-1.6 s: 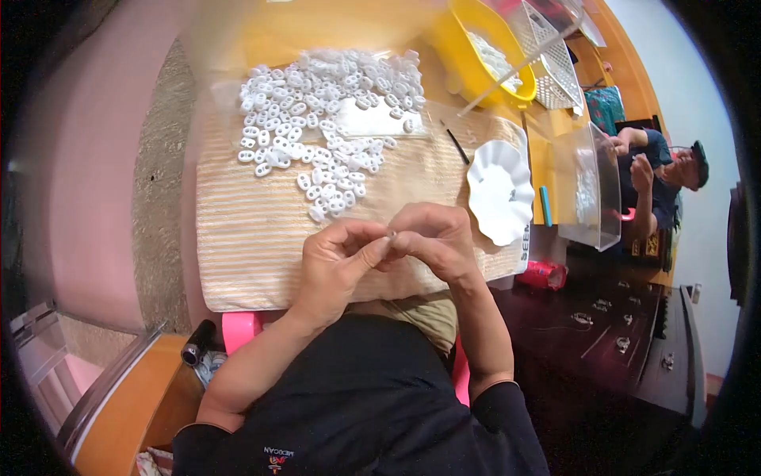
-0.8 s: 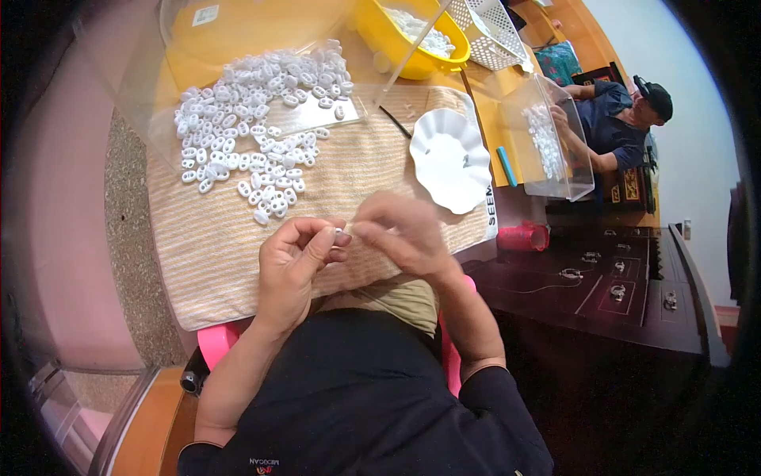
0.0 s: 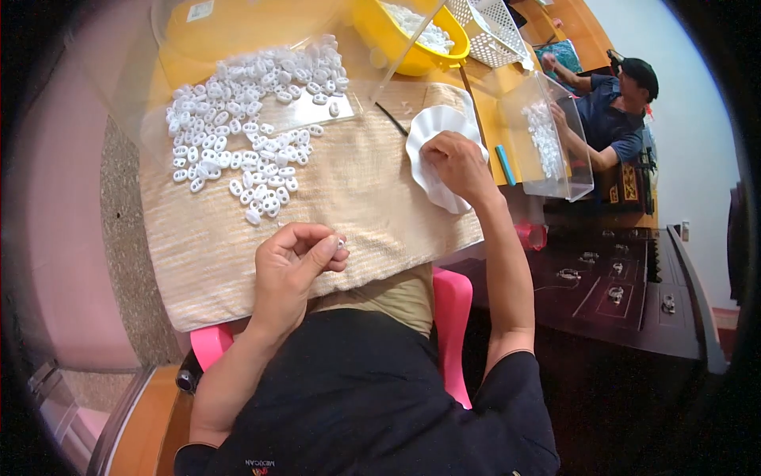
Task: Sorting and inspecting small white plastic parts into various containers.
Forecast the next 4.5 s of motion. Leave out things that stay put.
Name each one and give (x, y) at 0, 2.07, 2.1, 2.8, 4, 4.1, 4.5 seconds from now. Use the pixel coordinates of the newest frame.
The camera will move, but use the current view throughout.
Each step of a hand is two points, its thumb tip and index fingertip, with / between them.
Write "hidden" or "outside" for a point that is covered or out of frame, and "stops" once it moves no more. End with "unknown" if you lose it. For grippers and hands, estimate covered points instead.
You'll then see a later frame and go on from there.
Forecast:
left hand: (330, 240)/(332, 236) (340, 244)/(343, 237) (341, 244)/(343, 238) (340, 244)/(341, 239) (341, 246)/(346, 236) stops
right hand: (434, 153)/(430, 152) (353, 243)/(354, 240) stops

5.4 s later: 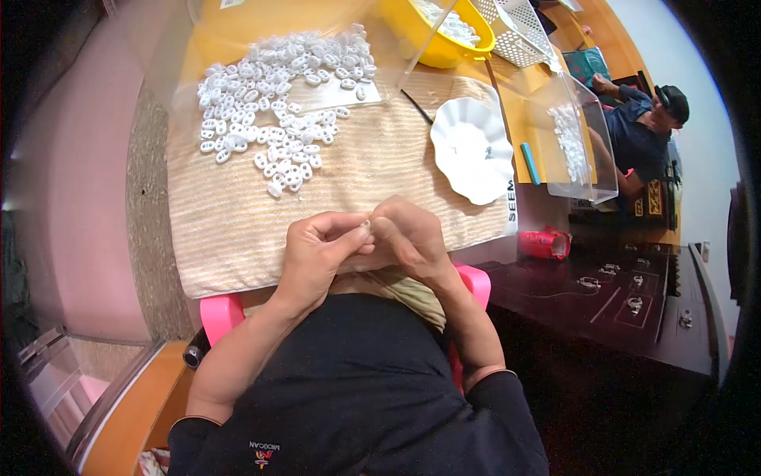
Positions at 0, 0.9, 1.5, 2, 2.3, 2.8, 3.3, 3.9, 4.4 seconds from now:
small white plastic plunger insert: (366, 226) (367, 223) (367, 221) (366, 221) (366, 220) (370, 214) (372, 223) (366, 218) (356, 211)
tiny metal spring: hidden hidden hidden hidden hidden hidden (382, 219) (376, 213) (364, 206)
left hand: (365, 229)/(370, 218) (370, 231)/(375, 222) (365, 226)/(370, 213) (365, 225)/(369, 213) (365, 226)/(368, 213) (364, 222)/(371, 210) (362, 229)/(369, 212) (359, 224)/(364, 208) (349, 215)/(353, 205)
right hand: (377, 223)/(378, 224) (378, 226)/(383, 229) (382, 226)/(374, 220) (381, 222)/(376, 217) (378, 222)/(376, 221) (387, 203)/(382, 200) (333, 166)/(329, 156) (384, 174)/(385, 169) (373, 180)/(370, 169)

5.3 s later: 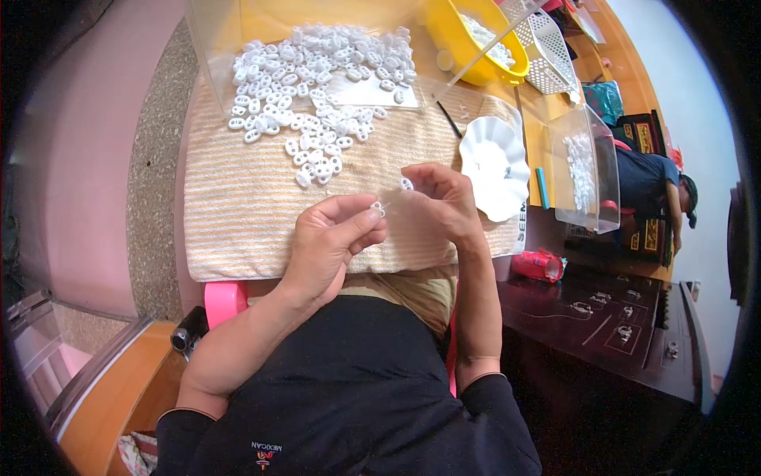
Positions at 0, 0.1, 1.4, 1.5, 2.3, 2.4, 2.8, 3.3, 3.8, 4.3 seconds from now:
white oval two-hole plastic shell: (407, 184) (406, 187) hidden hidden (397, 205) (398, 205) (397, 209) (398, 211) (395, 214) (390, 217)
left hand: (372, 212)/(375, 203) (372, 212)/(375, 203) (372, 211)/(375, 202) (372, 211)/(375, 203) (377, 216)/(379, 209) (377, 216)/(379, 210) (379, 218)/(382, 212) stops
right hand: (404, 196)/(401, 175) (404, 198)/(401, 177) (411, 209)/(403, 198) (412, 210)/(402, 199) (398, 218)/(394, 194) (399, 219)/(394, 196) (399, 221)/(394, 199) (402, 222)/(394, 201) (400, 225)/(390, 202) (394, 228)/(385, 206)

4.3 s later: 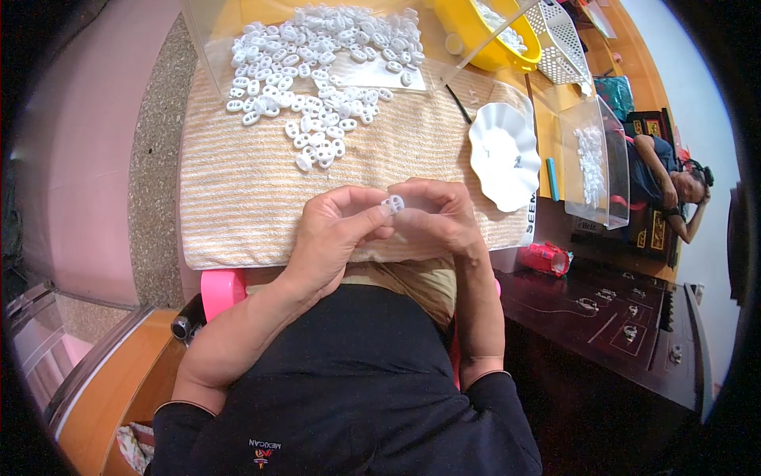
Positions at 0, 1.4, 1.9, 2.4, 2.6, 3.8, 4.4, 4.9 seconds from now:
white oval two-hole plastic shell: (396, 203) (403, 215) (403, 214) (417, 215) (422, 209) hidden hidden (599, 139)
left hand: (387, 207)/(389, 201) (398, 215)/(390, 221) (399, 218)/(392, 219) stops
right hand: (400, 215)/(391, 192) (403, 229)/(396, 206) (402, 228)/(394, 211) (418, 224)/(413, 215) (424, 218)/(420, 208) (418, 223)/(421, 206) (492, 181)/(499, 159) (596, 140)/(609, 129)

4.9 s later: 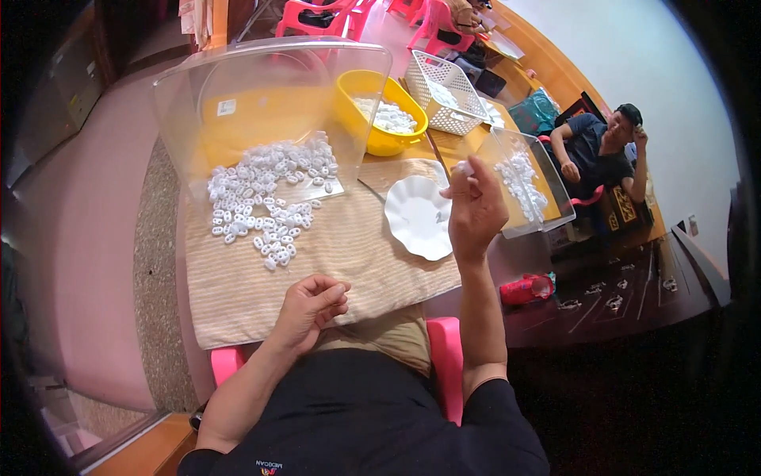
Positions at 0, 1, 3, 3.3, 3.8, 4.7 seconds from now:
small white plastic plunger insert: hidden hidden (327, 268) hidden hidden (341, 281)
left hand: (339, 288)/(340, 286) (342, 285)/(343, 286) (323, 271)/(328, 270) (330, 275)/(332, 278) (342, 286)/(334, 288) (337, 283)/(337, 277)
right hand: (457, 172)/(467, 156) (383, 193)/(384, 185) (346, 272)/(345, 275) (412, 231)/(414, 227) (420, 218)/(416, 214) (422, 221)/(420, 214)

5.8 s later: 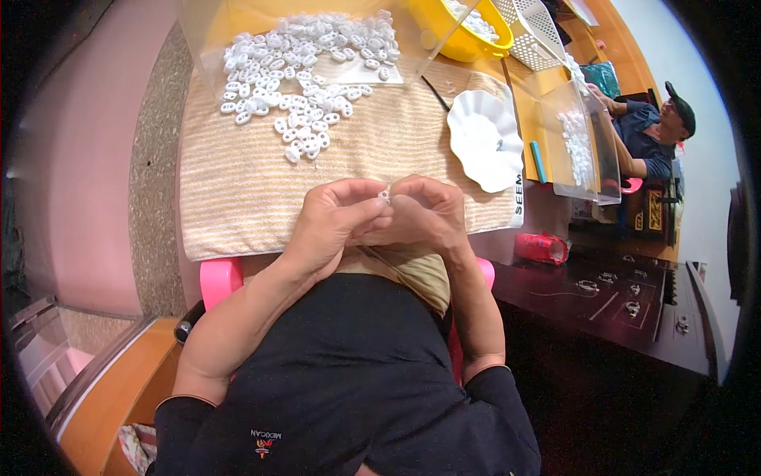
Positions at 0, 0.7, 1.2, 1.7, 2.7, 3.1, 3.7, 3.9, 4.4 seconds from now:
small white plastic plunger insert: (384, 195) (384, 199) (387, 203) (383, 193) (376, 184) (373, 180) stops
white oval two-hole plastic shell: hidden hidden hidden hidden (374, 114) hidden hidden hidden (391, 164)
right hand: (396, 199)/(393, 195) (395, 201)/(391, 202) (395, 204)/(392, 206) (401, 187)/(394, 190) (361, 119)/(364, 114) (393, 134)/(393, 126) (390, 152)/(382, 137) (392, 146)/(385, 141) (395, 176)/(387, 156)

